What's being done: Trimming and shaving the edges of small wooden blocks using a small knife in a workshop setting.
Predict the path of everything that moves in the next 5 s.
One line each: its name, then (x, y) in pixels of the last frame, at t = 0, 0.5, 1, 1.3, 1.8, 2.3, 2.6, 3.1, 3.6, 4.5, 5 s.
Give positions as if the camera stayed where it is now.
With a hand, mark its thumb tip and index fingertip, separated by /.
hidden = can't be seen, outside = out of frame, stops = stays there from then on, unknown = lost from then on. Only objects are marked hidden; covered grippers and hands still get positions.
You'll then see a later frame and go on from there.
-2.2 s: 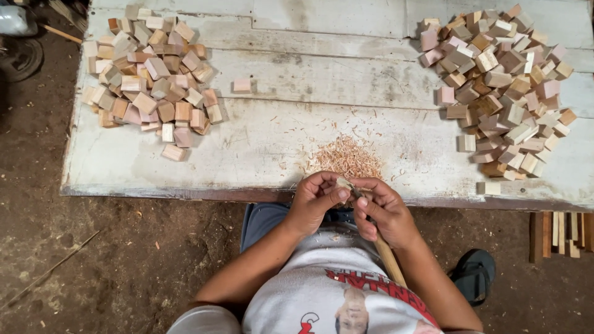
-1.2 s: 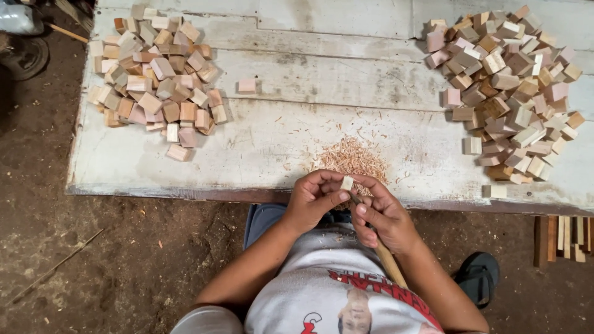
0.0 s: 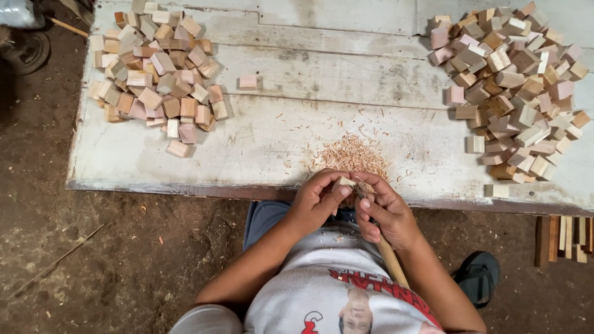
pale cream wooden block: (346, 183) (345, 185) (346, 186) (345, 186) (355, 198) (349, 193) (345, 193) (337, 188) (335, 182) (341, 188) (338, 187)
left hand: (346, 187)/(350, 175) (346, 194)/(345, 182) (347, 194)/(345, 185) (348, 194)/(345, 184) (356, 208)/(358, 194) (351, 203)/(356, 185) (351, 203)/(347, 183) (346, 195)/(343, 178) (344, 192)/(336, 176) (350, 196)/(343, 183) (341, 194)/(335, 183)
right hand: (362, 202)/(353, 175) (359, 204)/(350, 181) (359, 205)/(350, 182) (359, 206)/(350, 183) (375, 194)/(366, 175) (377, 197)/(370, 179) (371, 196)/(361, 177) (372, 197)/(363, 171) (363, 201)/(353, 177) (370, 198)/(361, 174) (353, 208)/(344, 182)

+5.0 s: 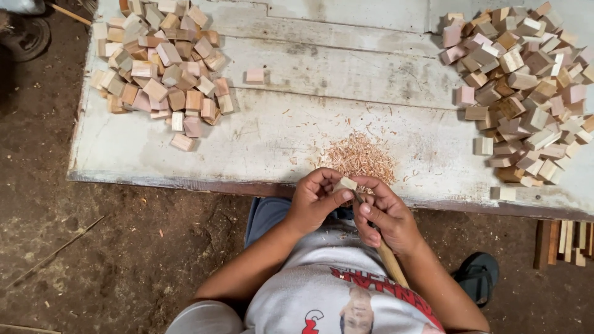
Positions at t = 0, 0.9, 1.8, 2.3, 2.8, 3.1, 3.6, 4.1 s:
small knife with long wooden handle: (384, 249) (388, 248) (382, 251) (386, 248) (398, 238) (391, 241) (387, 249) (388, 245)
pale cream wooden block: (346, 185) (346, 188) (346, 185) (347, 186) (361, 210) (346, 185) (347, 189) (355, 199)
left hand: (349, 192)/(342, 180) (355, 196)/(346, 181) (351, 198)/(344, 179) (351, 198)/(345, 181) (368, 228)/(366, 195) (340, 179)/(353, 168) (353, 199)/(348, 183) (358, 211)/(355, 191)
right hand: (362, 206)/(353, 180) (366, 202)/(356, 184) (359, 211)/(349, 179) (361, 202)/(353, 181) (383, 183)/(375, 165) (379, 200)/(368, 176) (364, 205)/(354, 183) (369, 201)/(360, 186)

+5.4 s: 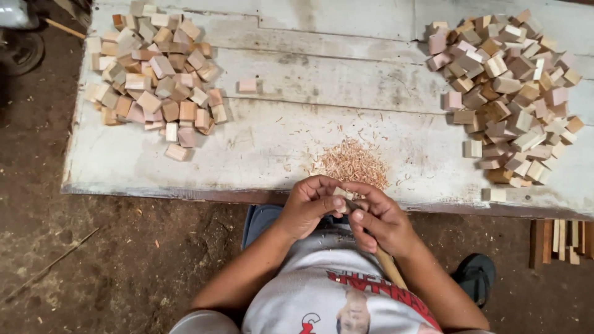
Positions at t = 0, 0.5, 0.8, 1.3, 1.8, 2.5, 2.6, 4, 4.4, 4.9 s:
small knife with long wooden handle: (381, 253) (401, 238) (384, 248) (381, 243) (348, 197) (302, 141) (336, 151) (384, 243) (391, 244) (390, 248)
pale cream wooden block: (342, 195) (343, 208) (340, 191) (339, 191) (267, 147) hidden hidden (156, 77) stops
pink wooden block: (453, 100) (453, 100) (453, 100) (453, 100) (453, 100) (453, 100) (453, 100) (353, 177) (354, 184) (352, 184)
left hand: (344, 200)/(344, 187) (345, 209)/(344, 191) (345, 201)/(339, 182) (343, 199)/(329, 192) (277, 155)/(263, 138) (168, 81)/(125, 61) (188, 79)/(148, 58) (355, 189)/(345, 182) (356, 192)/(347, 188) (355, 193)/(348, 179)
right hand: (354, 214)/(344, 185) (388, 190)/(381, 169) (364, 209)/(354, 187) (358, 200)/(349, 184) (309, 143)/(301, 111) (228, 67)/(221, 40) (268, 76)/(261, 51) (364, 201)/(359, 172) (372, 197)/(363, 179) (371, 205)/(361, 181)

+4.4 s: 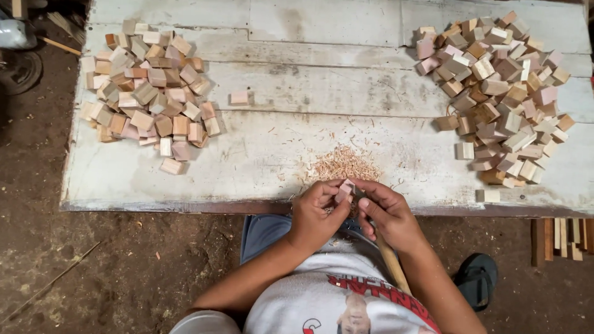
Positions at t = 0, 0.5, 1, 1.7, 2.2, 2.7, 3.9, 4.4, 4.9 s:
small knife with long wooden handle: (384, 248) (383, 252) (383, 251) (379, 253) (378, 255) (382, 249) (381, 252) (376, 260) (382, 260)
pink wooden block: (344, 190) (344, 190) (341, 192) (342, 189) (340, 193) (342, 194) (326, 192) (332, 198) (339, 201)
left hand: (347, 198)/(338, 194) (346, 198)/(340, 185) (346, 200)/(337, 188) (342, 200)/(340, 185) (339, 204)/(339, 184) (342, 206)/(341, 186) (335, 197)/(337, 182) (339, 210)/(333, 194) (346, 215)/(339, 200)
right hand: (364, 202)/(354, 184) (362, 210)/(352, 186) (360, 207)/(349, 190) (357, 213)/(348, 186) (353, 217)/(342, 189) (359, 204)/(349, 188) (362, 208)/(351, 185) (350, 218)/(339, 192) (360, 218)/(347, 191)

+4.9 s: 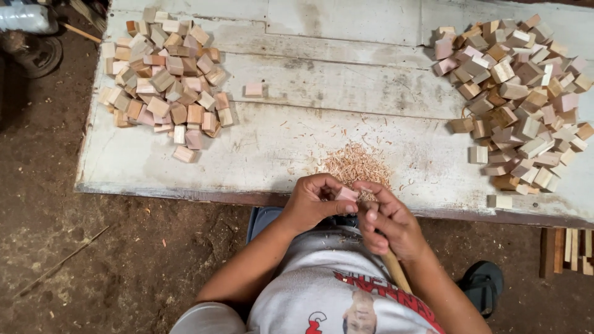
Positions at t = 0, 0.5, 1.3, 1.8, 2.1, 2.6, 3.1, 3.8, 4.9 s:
pink wooden block: (347, 195) (346, 217) (347, 189) (349, 185) (352, 187) (351, 191) stops
left hand: (354, 209)/(347, 193) (356, 235)/(356, 214) (347, 195)/(352, 187) (350, 195)/(347, 176) (350, 195)/(352, 180) (355, 195)/(350, 185) (360, 197)/(357, 184) (357, 197)/(351, 187) (354, 201)/(349, 185)
right hand: (367, 213)/(355, 185) (371, 198)/(364, 183) (371, 205)/(362, 178) (363, 208)/(358, 181) (361, 206)/(357, 179) (370, 201)/(362, 183) (381, 204)/(370, 181) (368, 207)/(359, 188) (365, 212)/(357, 189)

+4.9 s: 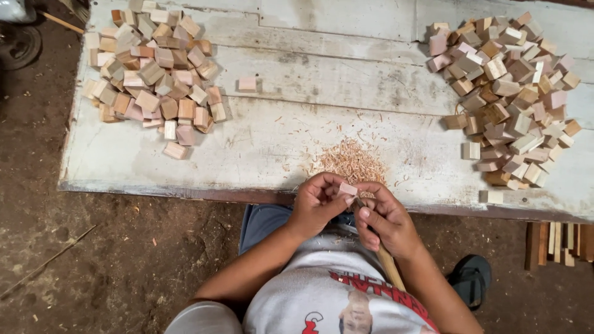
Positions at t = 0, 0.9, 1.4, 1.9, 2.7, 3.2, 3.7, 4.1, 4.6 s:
pink wooden block: (347, 190) (349, 185) (347, 190) (347, 189) (351, 200) (341, 187) (342, 191) (344, 195) (336, 213)
left hand: (351, 199)/(345, 184) (349, 194)/(347, 173) (348, 201)/(345, 182) (347, 202)/(343, 180) (354, 212)/(350, 190) (346, 195)/(344, 175) (345, 199)/(344, 185) (347, 204)/(345, 185) (339, 224)/(343, 204)
right hand: (362, 210)/(353, 187) (367, 207)/(357, 176) (361, 209)/(352, 186) (359, 212)/(352, 182) (367, 194)/(359, 180) (364, 208)/(354, 179) (359, 207)/(350, 186) (358, 209)/(348, 188) (366, 194)/(358, 179)

